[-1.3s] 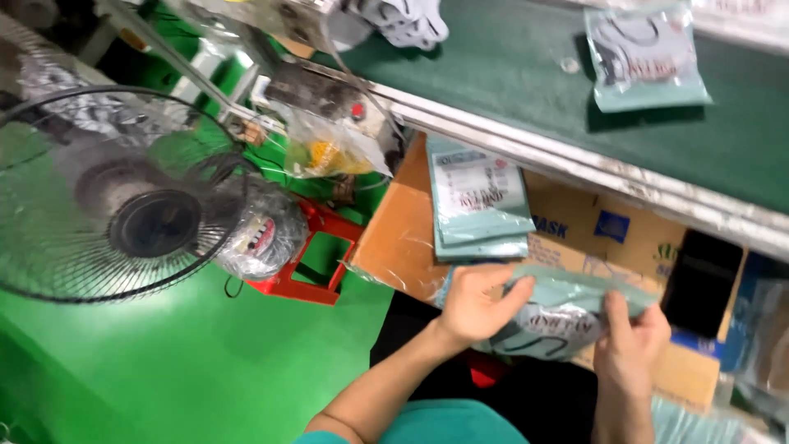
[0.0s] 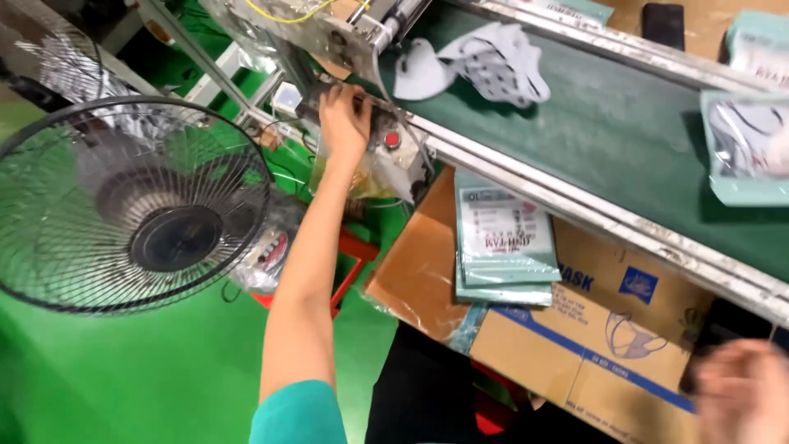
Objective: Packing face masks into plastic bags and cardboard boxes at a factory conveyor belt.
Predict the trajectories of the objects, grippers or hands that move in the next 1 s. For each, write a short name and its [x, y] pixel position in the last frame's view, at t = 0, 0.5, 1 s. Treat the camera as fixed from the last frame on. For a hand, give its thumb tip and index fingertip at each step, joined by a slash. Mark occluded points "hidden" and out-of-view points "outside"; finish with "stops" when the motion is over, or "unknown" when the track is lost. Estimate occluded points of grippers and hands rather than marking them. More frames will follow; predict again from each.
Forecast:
white face mask with black ear loops: [422, 74] [457, 100] [441, 81]
left hand: [362, 98]/[359, 90] [437, 96]/[424, 94] [397, 210]/[399, 197]
right hand: [767, 359]/[744, 355] [611, 280]/[607, 272] [465, 121]/[462, 106]

